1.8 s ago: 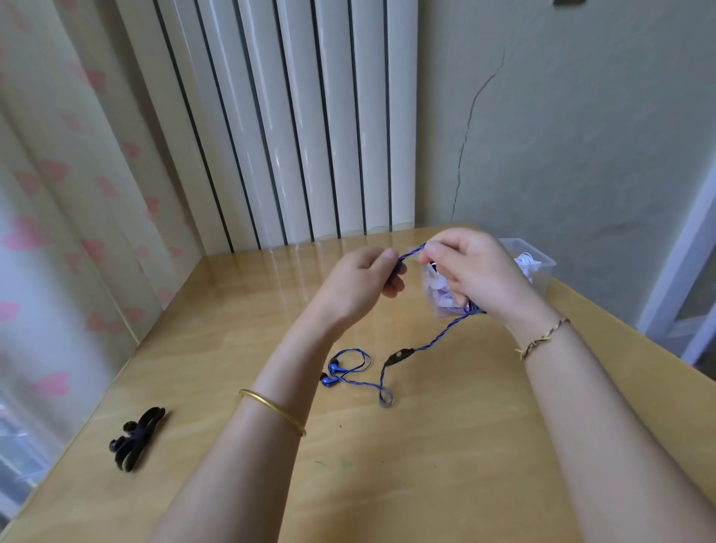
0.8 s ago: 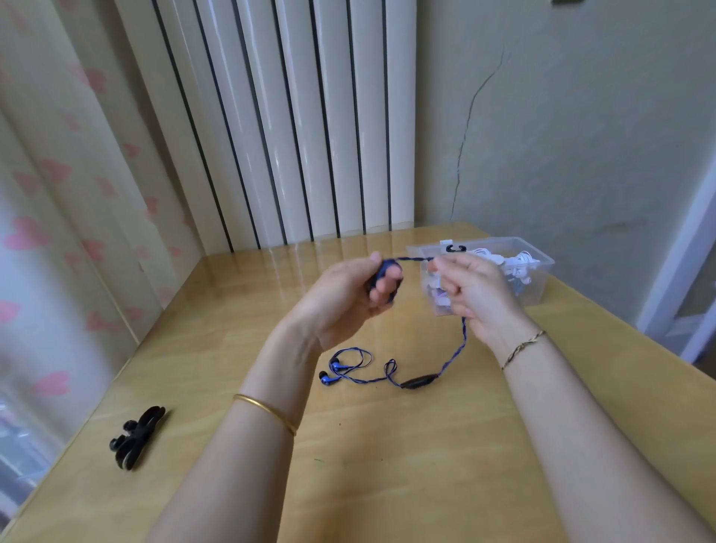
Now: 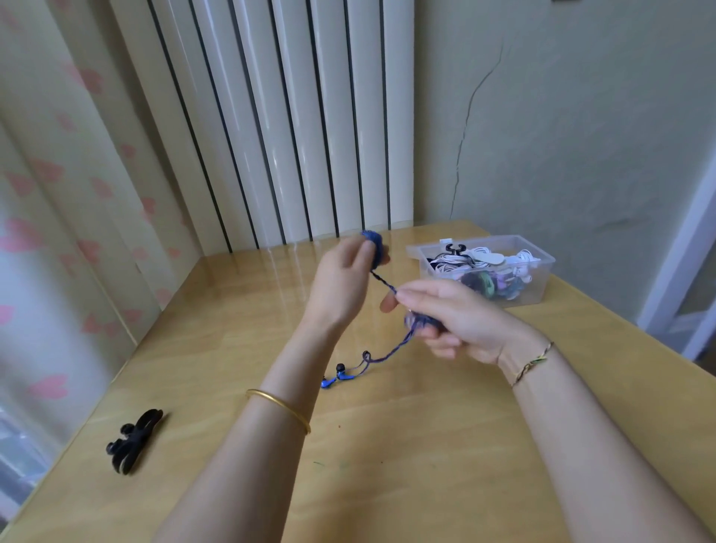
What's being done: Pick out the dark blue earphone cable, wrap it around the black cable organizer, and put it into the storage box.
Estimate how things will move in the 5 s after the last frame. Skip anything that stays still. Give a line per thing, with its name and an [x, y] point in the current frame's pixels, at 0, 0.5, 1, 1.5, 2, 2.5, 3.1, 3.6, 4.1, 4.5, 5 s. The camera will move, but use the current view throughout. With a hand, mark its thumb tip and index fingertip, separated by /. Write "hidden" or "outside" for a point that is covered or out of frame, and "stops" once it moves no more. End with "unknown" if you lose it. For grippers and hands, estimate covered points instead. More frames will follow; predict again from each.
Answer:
dark blue earphone cable: [386, 283] [392, 276] [381, 254] [361, 251] [380, 252] [378, 275] [358, 272] [375, 273] [376, 255] [379, 260] [383, 264]
left hand: [366, 241]/[387, 251] [347, 270]/[364, 264] [370, 251]/[389, 265] [358, 256]/[381, 246] [377, 235]/[406, 237] [381, 245]/[400, 284] [355, 241]/[365, 259] [364, 256]/[402, 262] [363, 235]/[382, 259] [378, 238]/[394, 261] [358, 242]/[371, 258]
right hand: [396, 296]/[385, 314] [410, 291]/[396, 277] [422, 265]/[423, 265] [397, 307]/[394, 326] [417, 261]/[410, 281] [412, 254]/[408, 262] [383, 273]/[382, 279] [388, 271]/[374, 263] [374, 271]/[373, 257] [386, 268]/[383, 251] [385, 280]/[379, 259]

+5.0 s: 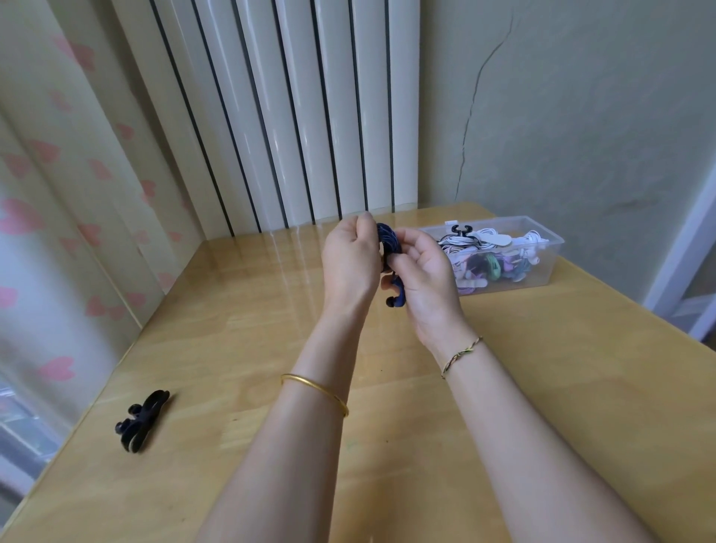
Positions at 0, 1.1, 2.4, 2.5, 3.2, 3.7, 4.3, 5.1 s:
dark blue earphone cable: [388, 244] [339, 270] [288, 319] [292, 318] [388, 299] [399, 300] [393, 309] [389, 305]
black cable organizer: [142, 420] [142, 420] [156, 433] [159, 427] [367, 355] [374, 347] [369, 330] [370, 324]
left hand: [363, 221]/[377, 238] [326, 256]/[338, 251] [144, 416]/[158, 391] [153, 414]/[164, 385] [365, 347]/[365, 345] [380, 356]/[380, 326] [381, 321]/[384, 313] [376, 317]/[383, 310]
right hand: [391, 261]/[384, 239] [354, 262]/[354, 272] [301, 311]/[304, 308] [303, 311]/[307, 307] [396, 295]/[400, 292] [406, 296]/[409, 295] [402, 301]/[403, 298] [397, 300]/[398, 296]

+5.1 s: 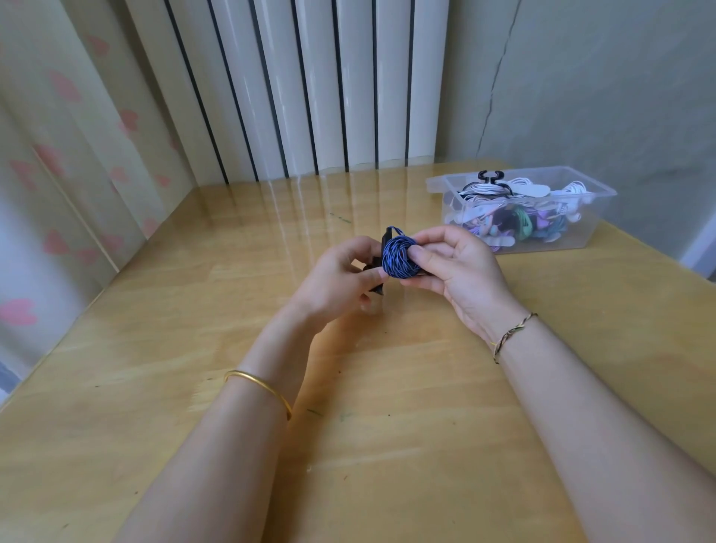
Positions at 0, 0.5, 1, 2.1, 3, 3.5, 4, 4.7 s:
dark blue earphone cable: [399, 256] [398, 258] [390, 256] [392, 248] [394, 237] [398, 236] [395, 245] [400, 243]
black cable organizer: [376, 272] [377, 273] [379, 279] [392, 250] [397, 243] [397, 251] [395, 254] [404, 254]
left hand: [383, 270]/[391, 261] [388, 267]/[385, 260] [409, 258]/[387, 264] [384, 252]/[397, 244] [381, 254]/[401, 224] [387, 252]/[404, 234] [389, 238]/[391, 249] [395, 241]/[404, 248]
right hand: [409, 250]/[411, 246] [408, 252]/[406, 249] [402, 253]/[406, 248] [407, 241]/[400, 230] [409, 235]/[406, 208] [412, 230]/[405, 219] [411, 229]/[402, 229] [416, 232]/[413, 225]

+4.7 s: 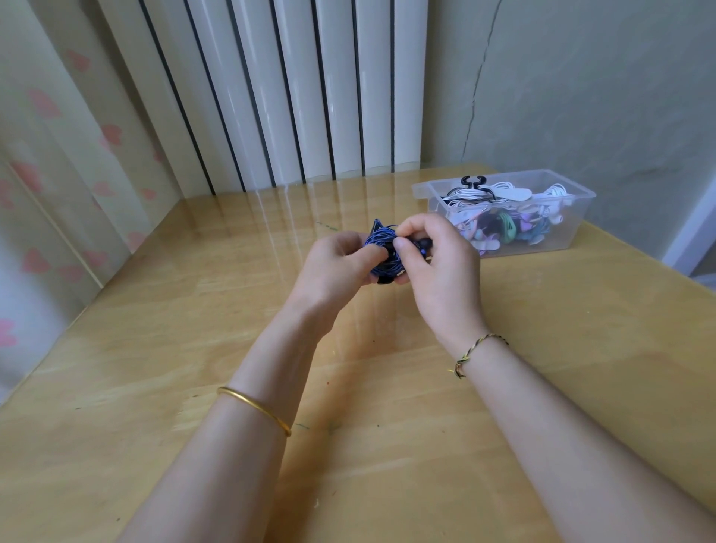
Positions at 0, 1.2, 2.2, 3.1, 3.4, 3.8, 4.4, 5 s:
dark blue earphone cable: [385, 251] [378, 255] [391, 254] [379, 254] [381, 259] [392, 258] [402, 260] [390, 264]
black cable organizer: [385, 264] [377, 275] [395, 283] [376, 277] [381, 281] [391, 281] [401, 268] [389, 260]
left hand: [379, 249]/[389, 256] [372, 228]/[392, 243] [387, 245]/[393, 246] [375, 230]/[381, 236] [383, 235]/[386, 248] [389, 238]/[399, 239] [390, 257]/[394, 241] [381, 246]/[389, 249]
right hand: [400, 239]/[397, 233] [388, 233]/[385, 224] [408, 231]/[407, 222] [392, 238]/[381, 232] [396, 239]/[395, 239] [416, 233]/[415, 237] [416, 236]/[414, 242] [404, 234]/[395, 234]

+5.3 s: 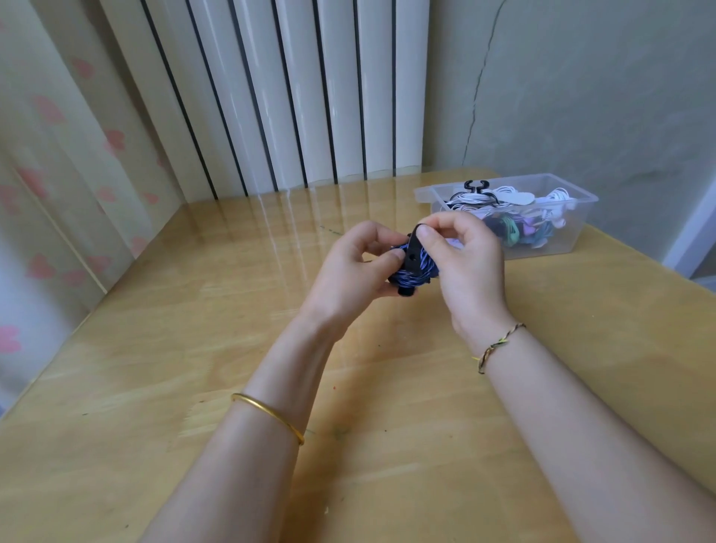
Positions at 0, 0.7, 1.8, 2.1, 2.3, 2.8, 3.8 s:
dark blue earphone cable: [415, 265] [376, 246] [464, 235] [528, 181] [530, 173] [511, 200] hidden
black cable organizer: [412, 255] [368, 248] [452, 245] [512, 192] [515, 181] [502, 207] hidden
left hand: [399, 252]/[405, 253] [370, 245]/[368, 229] [448, 224]/[461, 220] [511, 173]/[515, 162] [460, 147]/[461, 141] [429, 188]/[437, 192] [457, 187]/[438, 178]
right hand: [421, 228]/[420, 224] [372, 264]/[382, 245] [460, 248]/[458, 221] [526, 195]/[529, 152] [536, 177]/[516, 146] [540, 177]/[501, 186] [589, 168]/[568, 180]

